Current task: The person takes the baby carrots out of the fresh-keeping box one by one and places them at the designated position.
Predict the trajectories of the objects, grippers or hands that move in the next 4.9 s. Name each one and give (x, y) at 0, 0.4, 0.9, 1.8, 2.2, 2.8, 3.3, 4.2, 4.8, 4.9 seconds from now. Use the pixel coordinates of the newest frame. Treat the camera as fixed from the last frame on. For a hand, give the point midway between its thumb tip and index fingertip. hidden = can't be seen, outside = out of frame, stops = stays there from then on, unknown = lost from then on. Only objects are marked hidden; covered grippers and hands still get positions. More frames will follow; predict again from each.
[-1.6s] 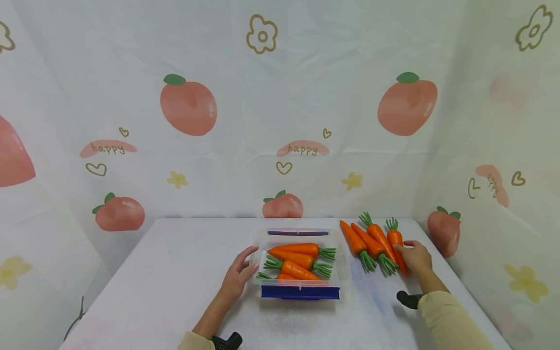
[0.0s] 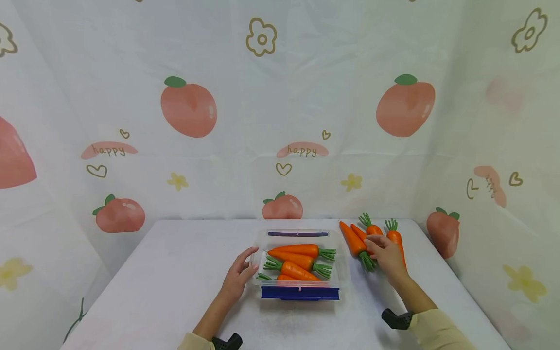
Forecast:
right hand: (365, 240) (355, 241) (341, 241) (334, 249) stops

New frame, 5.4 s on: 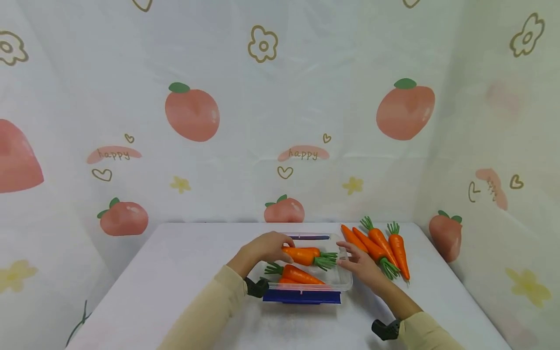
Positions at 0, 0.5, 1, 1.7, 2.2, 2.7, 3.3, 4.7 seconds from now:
orange carrot with green top: (299, 256) (288, 239) (276, 227) (255, 223) (247, 234) (244, 238) (242, 238) hidden
left hand: (291, 259) (280, 244) (270, 231) (248, 230) (238, 242) (235, 246) (232, 246) (258, 221)

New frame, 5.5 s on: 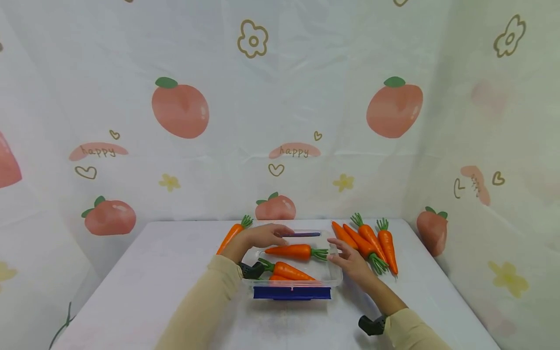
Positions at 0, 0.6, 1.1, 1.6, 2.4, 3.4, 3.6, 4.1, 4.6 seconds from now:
orange carrot with green top: (292, 251) (294, 253) (295, 253) (296, 255) (297, 254) (286, 235) (279, 229) (263, 224) (244, 221)
left hand: (289, 241) (299, 254) (292, 257) (291, 261) (291, 258) (277, 237) (270, 233) (254, 229) (237, 227)

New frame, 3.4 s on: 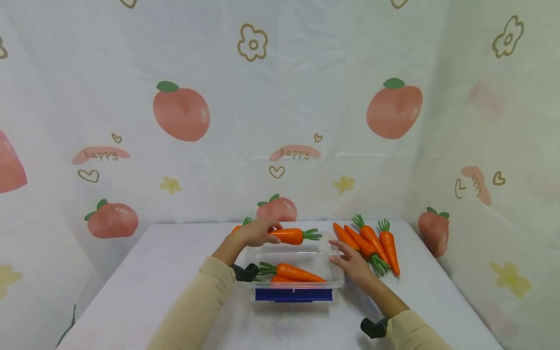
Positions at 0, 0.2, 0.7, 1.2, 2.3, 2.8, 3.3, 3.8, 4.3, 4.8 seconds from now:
orange carrot with green top: (287, 236) (280, 231) (264, 226) (246, 223) (219, 237) stops
left hand: (279, 239) (272, 235) (255, 231) (238, 229) (211, 245) (209, 247) (210, 245) (211, 244) (210, 236) (226, 218)

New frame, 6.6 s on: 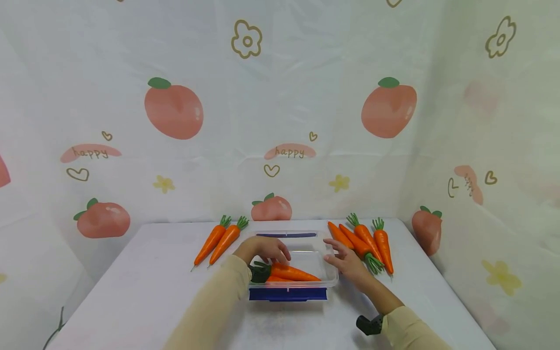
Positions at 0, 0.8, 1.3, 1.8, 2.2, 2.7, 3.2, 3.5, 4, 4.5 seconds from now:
orange carrot with green top: (291, 273) (290, 273) (287, 266) (279, 244) (265, 225) (244, 210) (214, 215) (201, 224) (193, 238) (193, 245)
left hand: (286, 266) (282, 273) (281, 268) (274, 248) (260, 227) (237, 214) (208, 219) (195, 228) (186, 243) (188, 249)

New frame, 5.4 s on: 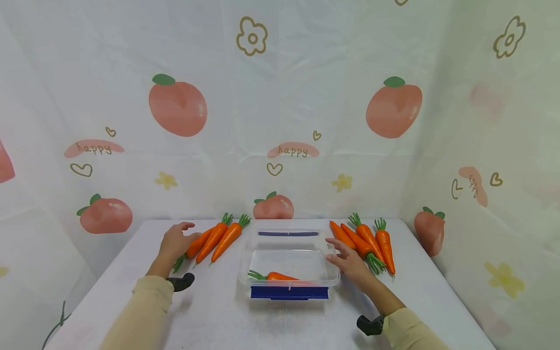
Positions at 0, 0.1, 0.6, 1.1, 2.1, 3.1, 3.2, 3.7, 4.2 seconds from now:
left hand: (192, 232) (194, 229) (209, 215) (237, 217) (276, 245) (288, 280) (287, 282) (285, 285) (283, 277)

